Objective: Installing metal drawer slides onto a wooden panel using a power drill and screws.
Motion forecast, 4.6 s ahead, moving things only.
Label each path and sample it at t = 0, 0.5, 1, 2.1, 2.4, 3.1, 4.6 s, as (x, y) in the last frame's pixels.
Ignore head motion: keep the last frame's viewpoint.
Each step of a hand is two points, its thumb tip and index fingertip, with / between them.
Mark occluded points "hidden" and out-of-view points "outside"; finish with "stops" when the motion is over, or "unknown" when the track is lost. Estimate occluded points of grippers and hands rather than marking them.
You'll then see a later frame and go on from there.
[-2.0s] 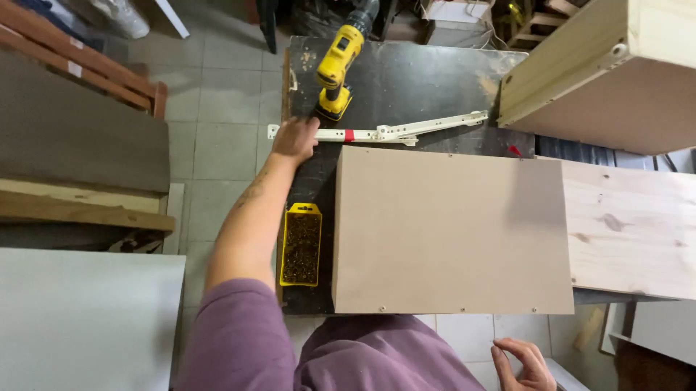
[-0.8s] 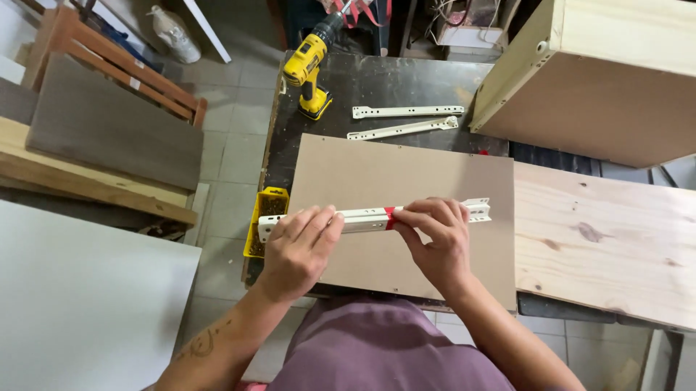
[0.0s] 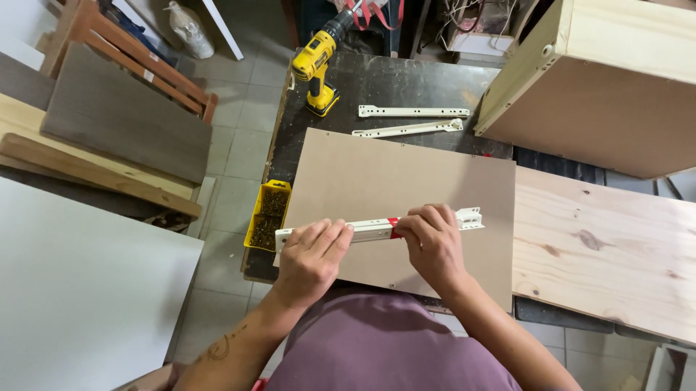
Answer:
white metal drawer slide: (375, 229) (399, 218) (411, 217) (410, 202) (415, 201) (406, 187) (372, 225)
strip of red tape: (395, 228) (397, 225) (402, 216) (394, 218) (398, 220) (394, 212) (385, 171)
left hand: (338, 236)/(352, 230) (354, 241)/(343, 222) (362, 245)/(351, 229) (378, 249)/(363, 240) (389, 259)/(372, 260) (379, 250)/(368, 246) (332, 263)/(360, 287)
right hand: (400, 222)/(400, 226) (412, 239)/(408, 245) (389, 219)/(390, 236) (391, 225)/(412, 250) (395, 227)/(404, 249) (396, 215)/(401, 210) (383, 178)/(385, 174)

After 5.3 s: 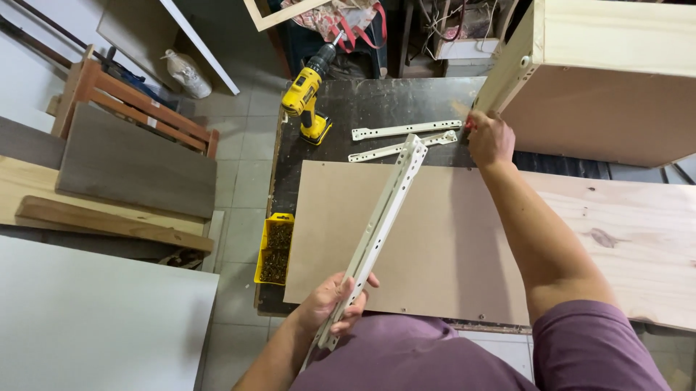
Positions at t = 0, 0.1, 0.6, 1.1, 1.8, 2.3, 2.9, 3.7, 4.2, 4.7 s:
white metal drawer slide: (370, 243) (370, 244) (373, 248) (396, 243) (359, 259) (373, 231) (378, 245) (344, 222) (345, 228) (347, 227)
white metal drawer slide: hidden hidden hidden hidden (479, 231) (431, 271) (431, 271) (431, 271) (431, 271) (436, 229)
white metal drawer slide: hidden hidden hidden hidden hidden hidden (391, 246) (416, 243) (418, 244) (443, 249)
white metal drawer slide: hidden hidden hidden hidden hidden hidden (399, 277) (360, 240) stops
strip of red tape: (469, 124) (470, 109) (432, 126) stops
left hand: (352, 279)/(375, 287) (355, 280)/(376, 288) (358, 283)/(376, 290) (386, 295)/(385, 280) (362, 298)/(353, 277) (365, 286)/(348, 248) (384, 255)/(372, 243) (338, 262)/(334, 244) (341, 267)/(338, 260) (341, 267)/(337, 257)
right hand: (479, 128)/(468, 126) (467, 135)/(480, 92) (473, 133)/(462, 134) (425, 207)/(409, 215) (485, 179)/(488, 176) (385, 228)/(391, 218) (383, 227)/(386, 222) (410, 220)/(423, 206) (412, 228)/(434, 202) (431, 236)/(457, 208)

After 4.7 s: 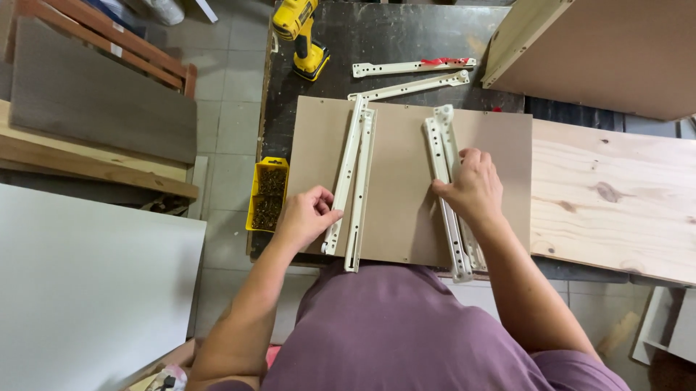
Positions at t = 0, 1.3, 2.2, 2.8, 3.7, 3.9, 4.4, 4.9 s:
white metal drawer slide: (345, 174) (342, 171) (337, 161) (393, 203) (423, 202) (361, 192) (291, 176) (293, 169)
white metal drawer slide: (457, 174) (422, 50) (415, 92) stops
white metal drawer slide: (446, 200) (423, 53) (385, 98) stops
left hand: (338, 216)/(333, 205) (335, 210)/(329, 206) (321, 205)/(319, 199) (364, 171)/(371, 178) (429, 201)/(426, 197) (360, 188)/(360, 183) (288, 171)/(288, 165) (298, 162)/(301, 156)
right hand: (434, 186)/(464, 157) (442, 71)/(447, 66) (387, 57)/(387, 50) (420, 257)/(414, 241) (454, 272)/(450, 257) (421, 277)/(420, 267) (302, 282)/(292, 250) (276, 256)/(270, 238)

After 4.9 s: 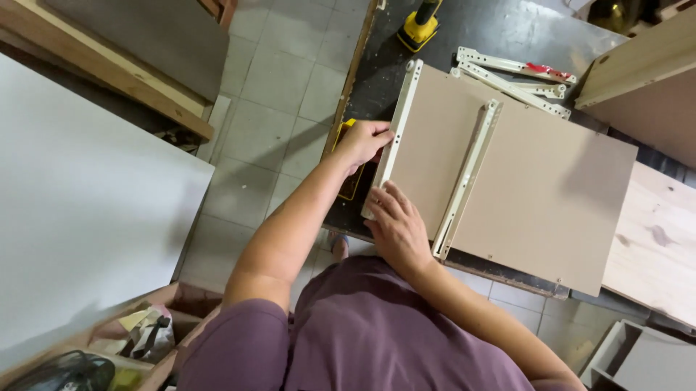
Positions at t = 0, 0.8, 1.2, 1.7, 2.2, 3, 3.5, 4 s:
small screw: hidden hidden hidden hidden hidden (334, 187) (343, 207) (372, 202)
left hand: (391, 131)/(392, 125) (349, 136)/(352, 128) (342, 181)/(343, 183) (342, 178)/(345, 181) (345, 178)/(343, 174) (326, 185)/(337, 185) (342, 207)/(345, 203) (373, 201)/(371, 201)
right hand: (364, 221)/(366, 202) (363, 217)/(366, 202) (365, 215)/(366, 202) (365, 216)/(366, 201) (367, 217)/(369, 200) (369, 219)/(375, 195) (368, 216)/(378, 191) (372, 204)/(377, 199)

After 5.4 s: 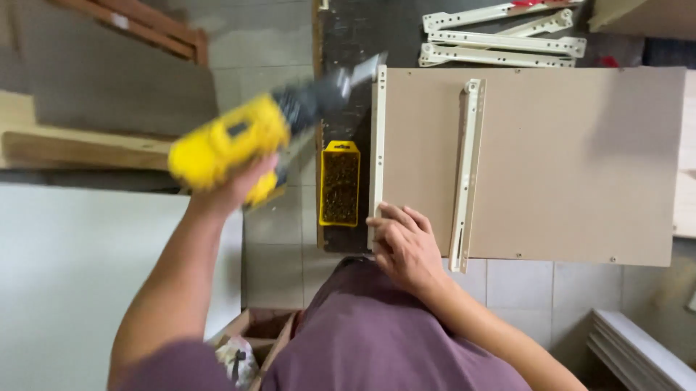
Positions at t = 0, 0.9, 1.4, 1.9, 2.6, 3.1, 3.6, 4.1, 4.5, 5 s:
yellow cordless drill: (239, 139) (280, 298) (292, 293) (288, 291) (305, 294) (341, 281) (356, 275) stops
left hand: (273, 159)/(268, 149) (288, 318)/(278, 317) (286, 334)/(288, 285) (275, 331)/(283, 284) (291, 326)/(294, 296) (310, 315)/(313, 291) (327, 310)/(317, 283) (327, 308)/(314, 280) (325, 308)/(311, 279) (331, 307)/(320, 275)
right hand: (374, 242)/(380, 241) (379, 246)/(378, 243) (377, 246)/(377, 244) (375, 239)/(377, 239) (374, 241)/(376, 239) (377, 237)/(376, 233) (378, 255)/(376, 228) (378, 254)/(375, 224) (388, 236)/(381, 228) (391, 235)/(379, 225)

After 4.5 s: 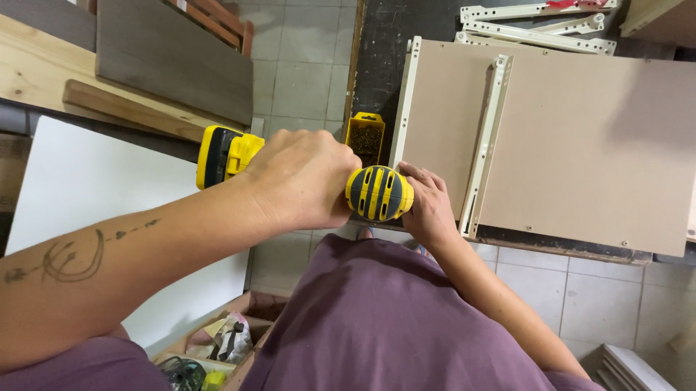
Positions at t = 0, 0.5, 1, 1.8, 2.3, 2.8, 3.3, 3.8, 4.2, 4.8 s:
yellow cordless drill: (371, 193) (374, 194) (383, 195) (392, 193) (386, 192) (378, 191) (383, 197) (380, 197) (377, 198) (370, 192)
left hand: (343, 215)/(332, 191) (348, 212)/(341, 187) (351, 208)/(349, 187) (351, 206)/(353, 188) (348, 208)/(346, 188) (347, 210)/(340, 194) (348, 211)/(343, 194) (348, 216)/(343, 194) (349, 221)/(342, 200) (344, 213)/(336, 201)
right hand: (403, 197)/(398, 188) (406, 193)/(397, 182) (399, 197)/(395, 180) (395, 200)/(396, 190) (383, 207)/(388, 189) (395, 203)/(394, 182) (393, 202)/(393, 184) (390, 210)/(390, 188) stops

